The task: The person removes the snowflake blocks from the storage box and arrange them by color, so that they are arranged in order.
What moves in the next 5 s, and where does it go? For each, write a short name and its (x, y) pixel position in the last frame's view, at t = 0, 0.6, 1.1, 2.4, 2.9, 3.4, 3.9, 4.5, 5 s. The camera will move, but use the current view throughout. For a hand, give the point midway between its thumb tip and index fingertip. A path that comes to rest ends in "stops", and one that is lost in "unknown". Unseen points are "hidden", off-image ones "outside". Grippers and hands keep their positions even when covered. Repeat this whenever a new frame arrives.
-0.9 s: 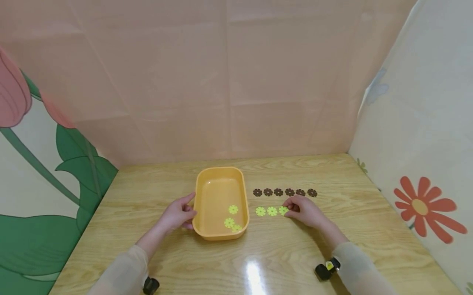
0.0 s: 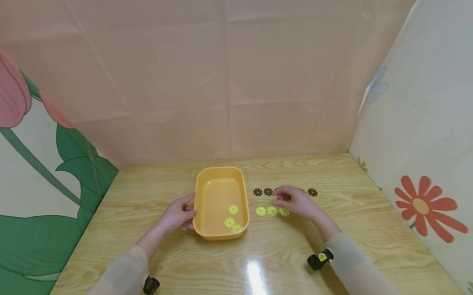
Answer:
yellow snowflake block: (230, 223) (230, 223) (230, 223) (223, 222) (223, 221) (219, 219) (221, 202) (282, 196) (298, 209)
right hand: (282, 200) (235, 212) (235, 218) (230, 223) (231, 221) (228, 218) (231, 202) (291, 197) (307, 209)

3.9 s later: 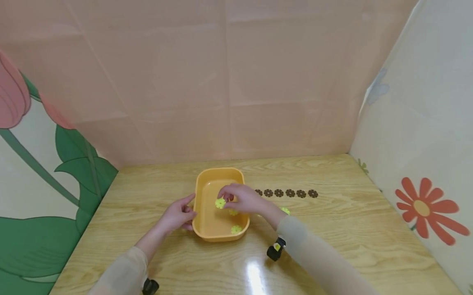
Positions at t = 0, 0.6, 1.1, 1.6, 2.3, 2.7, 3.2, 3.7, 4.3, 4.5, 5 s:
yellow snowflake block: (220, 203) (282, 198) (298, 210) stops
yellow snowflake block: (236, 229) (236, 229) (236, 229) (236, 229) (236, 229) (236, 229) (236, 229) (236, 229) (234, 229) (234, 230) (225, 227)
right hand: (230, 203) (291, 199) (308, 211) (306, 212) (306, 207) (279, 202) (243, 211) (236, 224) (240, 229) (242, 228) (232, 225)

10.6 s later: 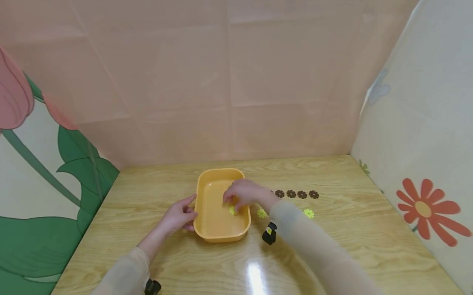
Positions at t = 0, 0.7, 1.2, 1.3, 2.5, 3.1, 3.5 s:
yellow snowflake block: (233, 211) (232, 211) (227, 219) (224, 218) (223, 215) (220, 212) (222, 199)
right hand: (239, 209) (240, 211) (234, 218) (231, 218) (231, 217) (229, 212) (229, 201)

